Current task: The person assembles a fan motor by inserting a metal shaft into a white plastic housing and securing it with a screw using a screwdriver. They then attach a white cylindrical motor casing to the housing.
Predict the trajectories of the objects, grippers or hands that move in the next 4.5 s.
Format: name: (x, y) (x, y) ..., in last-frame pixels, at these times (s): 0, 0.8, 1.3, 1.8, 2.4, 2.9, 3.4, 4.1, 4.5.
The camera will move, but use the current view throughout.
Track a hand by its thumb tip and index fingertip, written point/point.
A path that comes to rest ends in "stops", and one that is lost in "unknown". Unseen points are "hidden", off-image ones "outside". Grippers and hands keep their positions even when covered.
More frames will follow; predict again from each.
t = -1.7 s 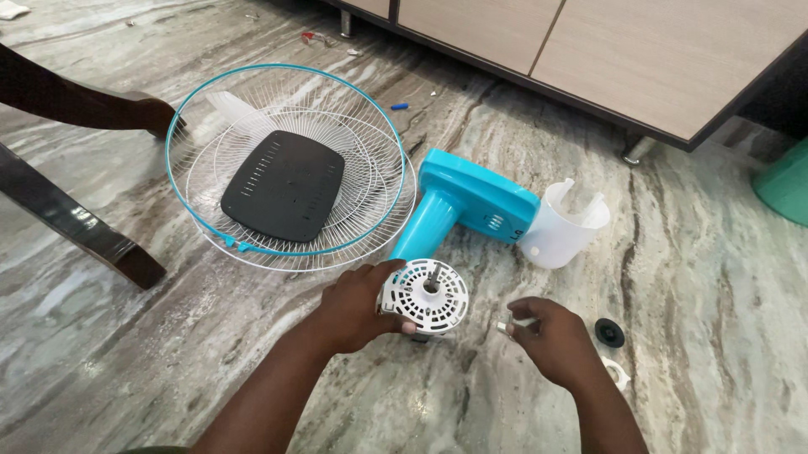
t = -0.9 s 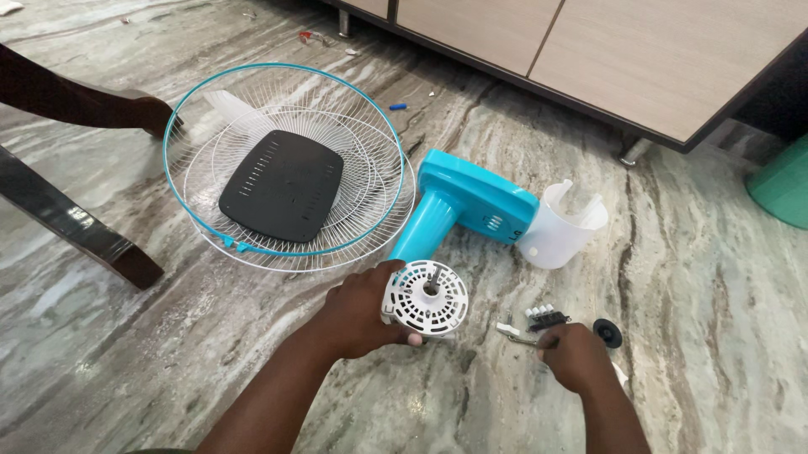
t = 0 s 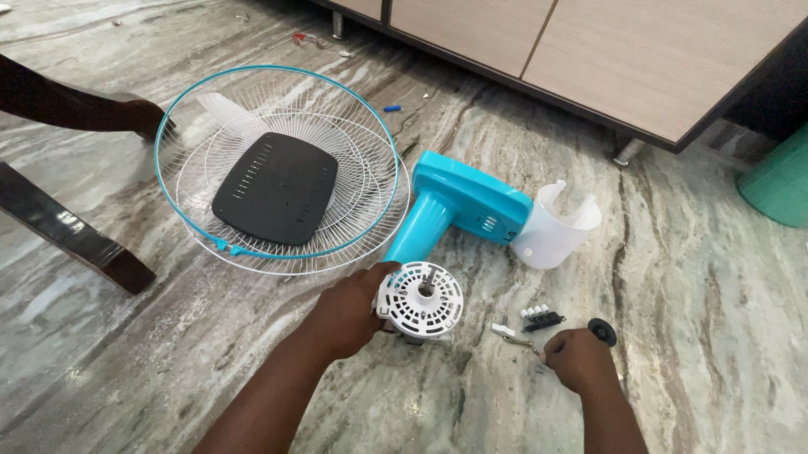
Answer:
fan motor with white slotted housing: (422, 300) (417, 331) (420, 340) stops
small metal screw: (540, 354) (484, 314) (431, 317) (433, 319) hidden hidden hidden (433, 320) (433, 320)
left hand: (397, 327)/(395, 267) (375, 334)/(404, 291) (385, 339)/(408, 302) (383, 341)/(411, 301) (391, 341)/(414, 302) stops
right hand: (541, 360)/(549, 356) (488, 319)/(491, 316) (432, 323)/(435, 314) (435, 326)/(437, 314) (442, 338)/(424, 325) (448, 314)/(445, 300) (447, 313)/(443, 305) (448, 326)/(441, 315) (444, 328)/(438, 317)

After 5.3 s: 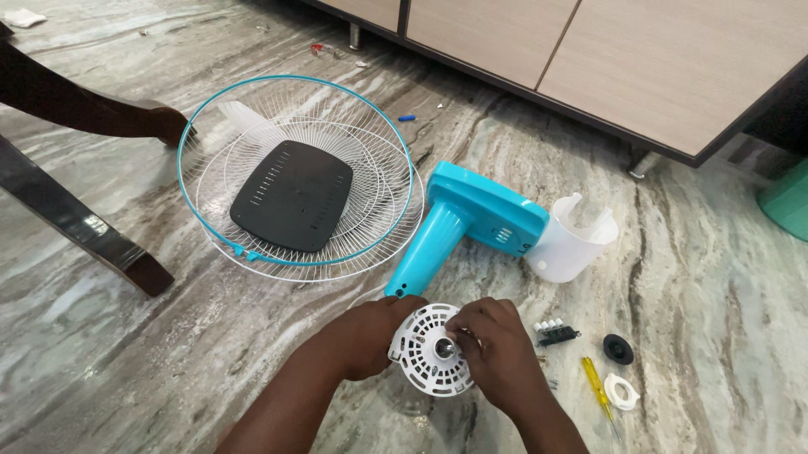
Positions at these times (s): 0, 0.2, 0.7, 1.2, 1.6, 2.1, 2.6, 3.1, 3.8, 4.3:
fan motor with white slotted housing: (436, 351) (436, 351) (437, 348) (436, 350) (434, 350) (437, 346) (435, 343) (436, 343) (435, 339) (434, 332)
yellow screwdriver: (597, 386) (597, 386) (597, 386) (597, 386) (597, 386) (597, 386) (590, 366) (587, 368) (541, 278) (474, 277)
left hand: (403, 352)/(427, 308) (402, 352)/(426, 310) (406, 352)/(426, 309) (404, 352)/(426, 311) (404, 351)/(428, 312) (404, 350)/(423, 310) (405, 347)/(425, 307) (403, 353)/(424, 305) (398, 352)/(420, 294) (410, 351)/(418, 275)
right hand: (458, 339)/(454, 327) (463, 341)/(451, 327) (453, 332)/(456, 322) (454, 334)/(455, 324) (454, 334)/(450, 322) (579, 349)/(583, 343) (586, 380)/(598, 373) (593, 380)/(599, 378) (523, 286)/(529, 268) (464, 296)/(472, 275)

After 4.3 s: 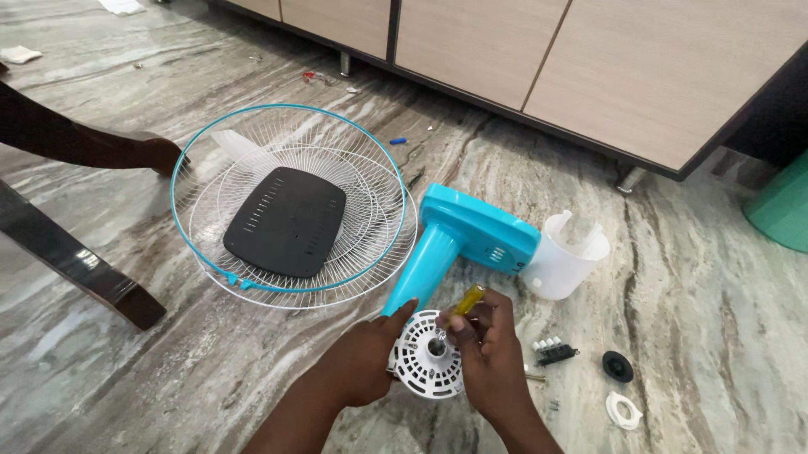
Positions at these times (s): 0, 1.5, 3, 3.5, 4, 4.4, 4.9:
yellow screwdriver: (465, 305) (483, 301) (470, 309) (463, 316) (491, 308) (471, 318) (468, 321)
right hand: (459, 319)/(466, 297) (469, 311)/(468, 292) (456, 323)/(461, 297) (452, 330)/(452, 313) (460, 316)/(462, 307) (456, 331)/(455, 327) (451, 333)/(452, 324)

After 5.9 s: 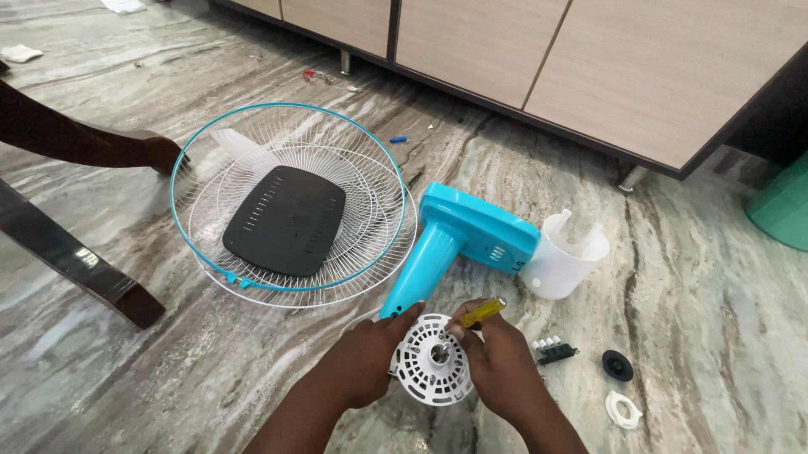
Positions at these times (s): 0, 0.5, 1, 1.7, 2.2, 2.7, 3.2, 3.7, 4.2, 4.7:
yellow screwdriver: (477, 314) (459, 316) (467, 318) (457, 319) (451, 312) (449, 308) (448, 294) (436, 297) (446, 293) (443, 301)
left hand: (403, 377)/(420, 302) (399, 375)/(421, 303) (402, 390)/(411, 298) (399, 393)/(409, 317) (397, 416)/(404, 309) (449, 341)/(437, 282) (452, 306)/(451, 293) (443, 292)/(445, 278) (451, 296)/(453, 273) (444, 288)/(460, 265)
right hand: (456, 328)/(457, 321) (448, 335)/(455, 327) (449, 329)/(453, 320) (447, 331)/(444, 324) (443, 325)/(444, 323) (447, 327)/(444, 321) (449, 353)/(445, 320) (412, 378)/(445, 328) (419, 362)/(452, 312) (414, 360)/(452, 314)

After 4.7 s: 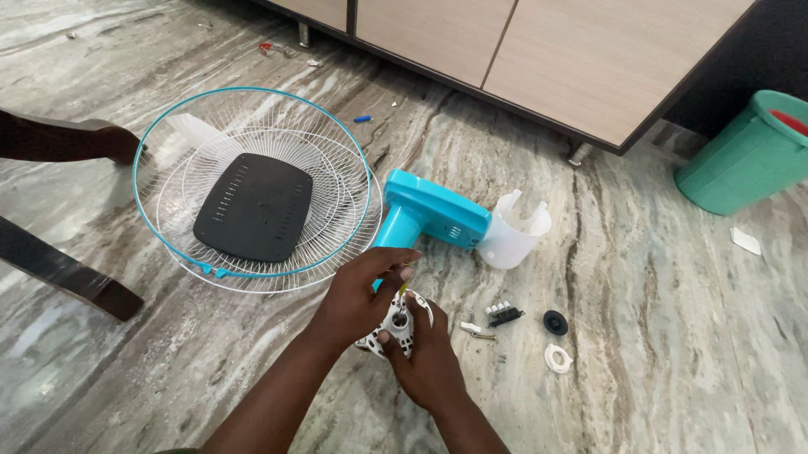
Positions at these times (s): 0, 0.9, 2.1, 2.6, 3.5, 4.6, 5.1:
right hand: (381, 334)/(413, 292) (369, 346)/(415, 295) (371, 341)/(420, 291) (369, 346)/(419, 294) (370, 342)/(413, 298) stops

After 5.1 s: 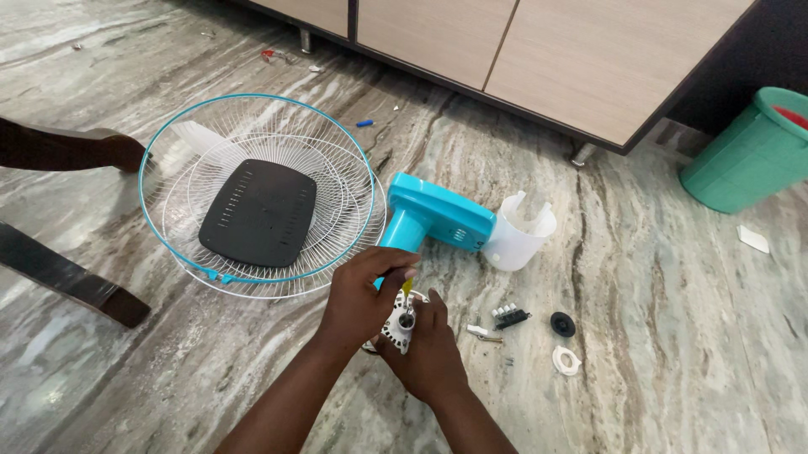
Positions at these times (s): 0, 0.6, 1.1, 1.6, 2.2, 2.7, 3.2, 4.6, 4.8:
yellow screwdriver: (408, 288) (402, 290) (405, 292) (405, 294) (405, 287) (388, 284) (388, 295) (397, 293) (398, 295)
left hand: (411, 271)/(414, 257) (415, 274)/(399, 264) (417, 274)/(397, 265) (417, 277)/(396, 267) (400, 275)/(416, 254) (395, 269)/(383, 251) (399, 284)/(386, 268) (406, 289)/(396, 273) (399, 290)/(412, 268)

